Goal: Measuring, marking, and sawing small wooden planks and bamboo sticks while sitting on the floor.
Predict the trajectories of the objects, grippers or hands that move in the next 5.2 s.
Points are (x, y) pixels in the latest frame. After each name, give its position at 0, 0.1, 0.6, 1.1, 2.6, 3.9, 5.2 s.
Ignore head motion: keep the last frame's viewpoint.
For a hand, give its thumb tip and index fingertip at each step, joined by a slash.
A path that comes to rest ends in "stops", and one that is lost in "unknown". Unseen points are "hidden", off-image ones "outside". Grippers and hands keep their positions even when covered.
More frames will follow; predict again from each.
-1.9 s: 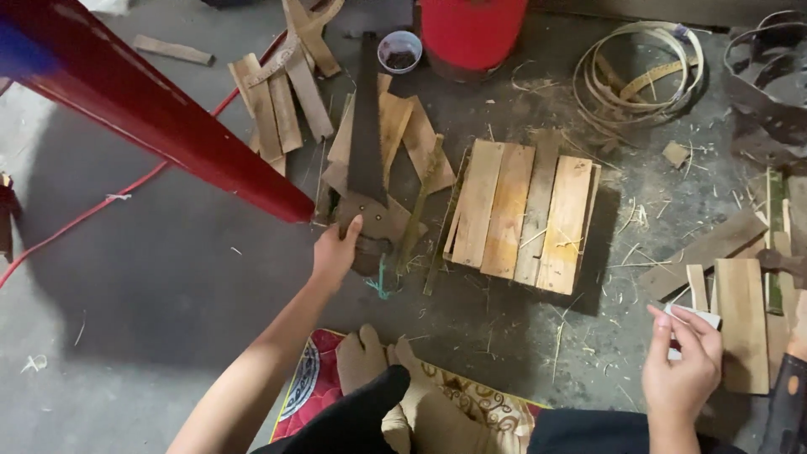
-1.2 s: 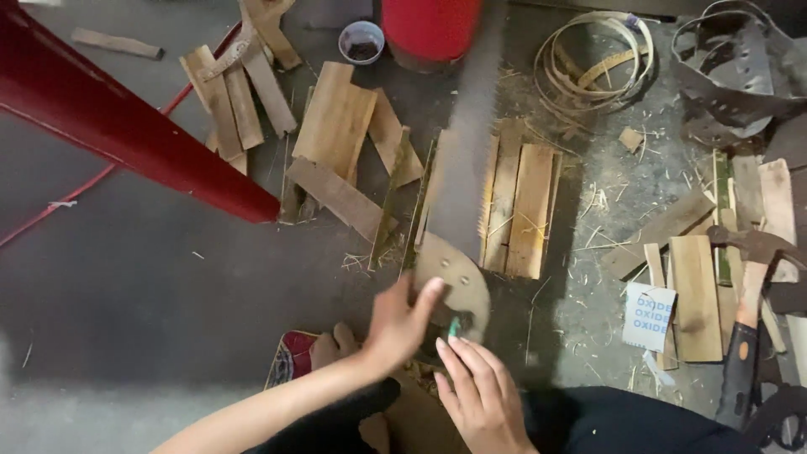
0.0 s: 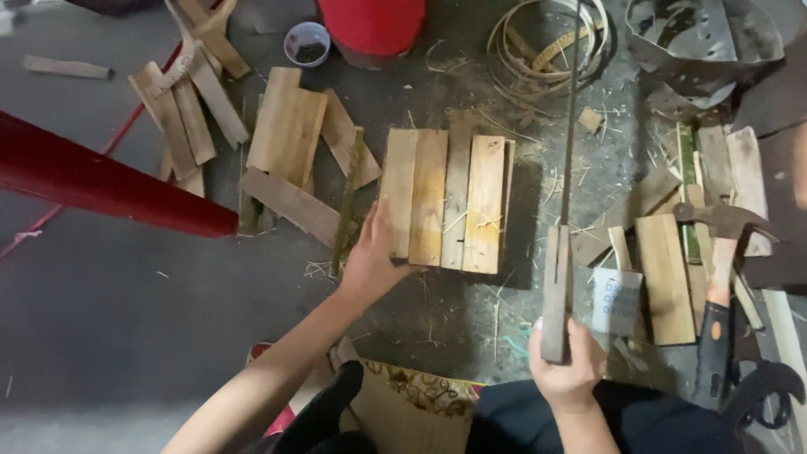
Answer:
hand saw with wooden handle: (564, 208) (566, 208) (564, 216) (515, 209) (533, 219) (529, 224) (563, 212)
small slatted wooden stool: (446, 199) (452, 192) (470, 179) stops
notched brown wooden plank: (298, 208) (298, 208) (298, 208) (300, 214) (400, 216) (293, 197) (344, 235)
left hand: (427, 268)/(383, 198) (431, 258)/(390, 196) (342, 216)/(316, 176) (288, 209)/(295, 187) (387, 246)/(388, 220) (276, 222)/(271, 195) (303, 207)/(311, 200)
right hand: (543, 322)/(561, 320) (548, 319)/(566, 319) (546, 319)/(562, 317) (511, 328)/(528, 313) (548, 315)/(544, 320) (543, 318)/(553, 345) (564, 321)/(573, 345)

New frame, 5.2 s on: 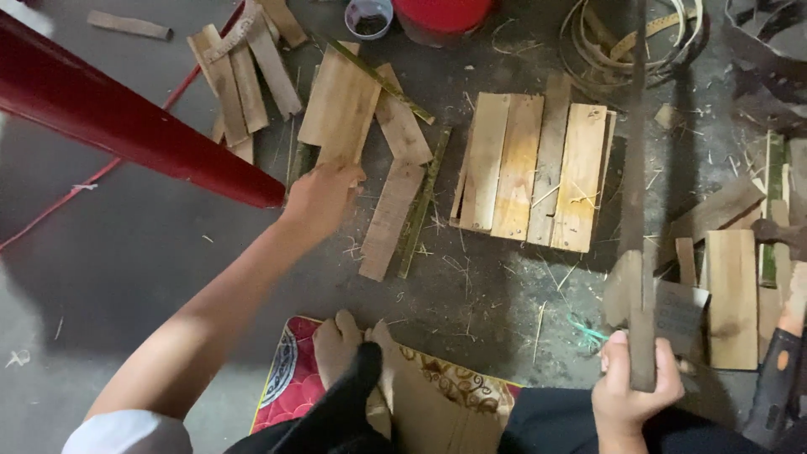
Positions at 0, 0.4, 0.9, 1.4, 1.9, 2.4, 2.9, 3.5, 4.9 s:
hand saw with wooden handle: (634, 221) (612, 221) (627, 241) (616, 421) (659, 438) (666, 319) (618, 276) (609, 269) (595, 255)
notched brown wooden plank: (391, 219) (391, 223) (380, 227) (533, 312) (481, 376) (530, 244) (531, 151) (513, 149) (513, 153)
left hand: (353, 187)/(361, 180) (380, 230)/(410, 218) (358, 218)/(383, 200) (526, 309)/(545, 303) (473, 398)/(479, 391) (509, 256)/(518, 227) (514, 150)/(518, 141) (529, 148)/(545, 143) (526, 151)/(546, 143)
right hand: (620, 336)/(628, 364) (610, 329)/(608, 351) (618, 345)/(621, 369) outside outside outside outside (610, 417)/(598, 449) (578, 376)/(574, 397)

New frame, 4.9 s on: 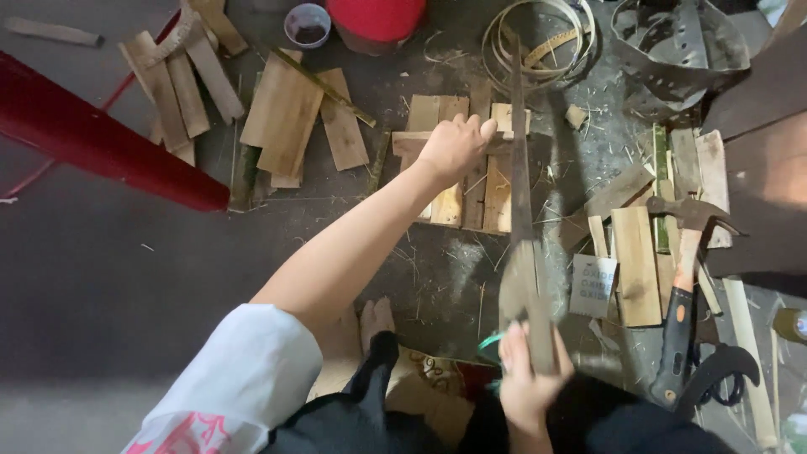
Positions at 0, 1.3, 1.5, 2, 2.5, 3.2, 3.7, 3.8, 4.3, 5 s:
hand saw with wooden handle: (521, 221) (560, 242) (574, 222) (521, 189) (504, 191) (529, 189) (540, 178) (539, 178) (551, 184) (530, 228)
right hand: (514, 327)/(513, 345) (535, 367)/(532, 379) (547, 375)/(530, 386) (529, 336)/(526, 362) (524, 340)/(522, 364) (513, 316)/(510, 345) (508, 304)/(504, 313) (507, 309)/(504, 318) (507, 306)/(503, 319) (497, 354)/(493, 373)

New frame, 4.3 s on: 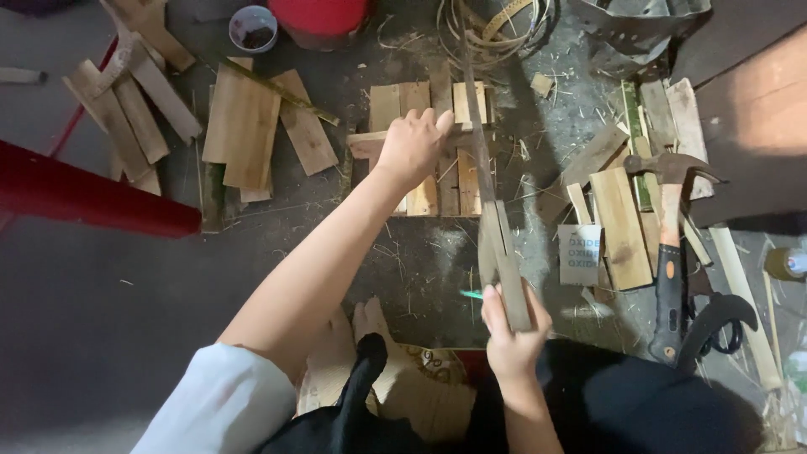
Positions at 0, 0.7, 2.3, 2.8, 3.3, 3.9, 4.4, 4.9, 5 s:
hand saw with wooden handle: (485, 183) (477, 230) hidden hidden (514, 269) (430, 210) stops
notched brown wooden plank: (411, 140) (412, 143) (355, 202) (307, 236) (343, 242) (323, 242) (316, 248) (331, 253) (331, 254)
thin pale bamboo sliver: hidden hidden (446, 162) (446, 162) (446, 162) (446, 162) (446, 162) (450, 163) (462, 150)
left hand: (424, 143)/(440, 129) (423, 142)/(439, 130) (374, 196)/(367, 183) (322, 222)/(308, 213) (360, 229)/(338, 218) (336, 231)/(313, 233) (329, 235)/(307, 238) (341, 243)/(322, 241) (341, 245)/(321, 242)
right hand: (490, 295)/(488, 310) (486, 346)/(484, 366) unknown

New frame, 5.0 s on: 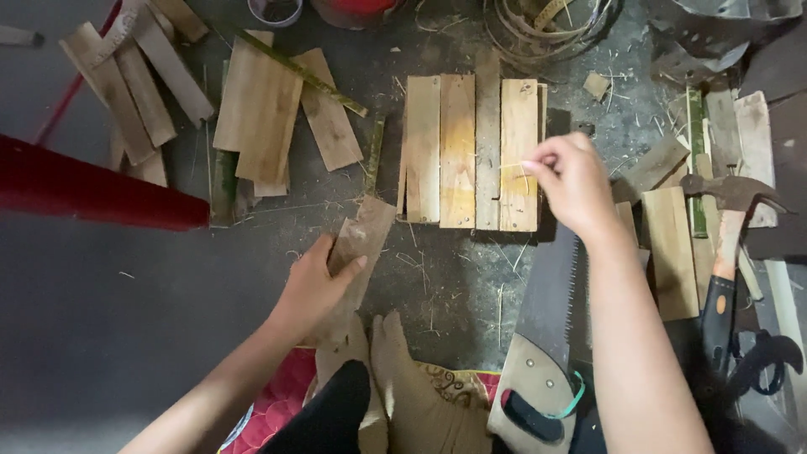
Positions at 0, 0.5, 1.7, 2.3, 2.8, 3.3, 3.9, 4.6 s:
notched brown wooden plank: (352, 269) (355, 270) (351, 276) (305, 268) stops
left hand: (364, 262)/(340, 253) (368, 261)/(345, 251) (361, 270)/(340, 266) (318, 259)/(299, 253) (307, 258)/(292, 256) (308, 258)/(293, 250) (312, 259)/(297, 252) (310, 257)/(298, 255)
right hand: (527, 170)/(531, 166) (519, 175)/(524, 172) (438, 205)/(441, 200) (416, 305)/(412, 296) (392, 310)/(393, 310) (410, 320)/(399, 317) (404, 309)/(407, 315) (410, 290)/(414, 295)

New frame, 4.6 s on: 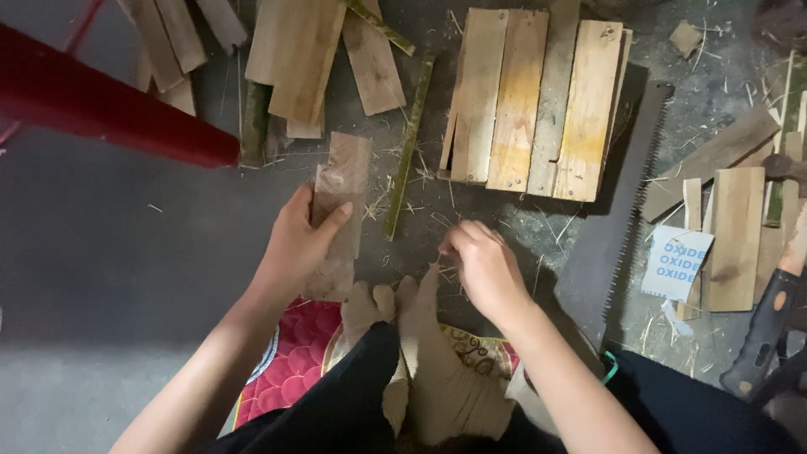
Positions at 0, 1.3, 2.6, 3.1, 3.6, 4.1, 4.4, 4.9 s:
hand saw with wooden handle: (603, 250) (603, 250) (603, 250) (603, 250) (603, 250) (591, 269) stops
notched brown wooden plank: (337, 214) (344, 218) (345, 202) (330, 202) (393, 179) (502, 106) (501, 108) (516, 101)
left hand: (348, 208)/(333, 205) (358, 208)/(337, 197) (359, 187)/(338, 179) (341, 191)/(325, 195) (407, 171)/(384, 173) (508, 106)/(528, 94) (505, 107)/(525, 95) (534, 93)/(546, 84)
right hand: (444, 253)/(447, 259) (385, 296)/(385, 289) (500, 181)/(512, 171) (477, 175)/(486, 177) (479, 294)/(480, 286) (532, 377)/(536, 388) (502, 410)/(512, 391) (483, 419)/(497, 399)

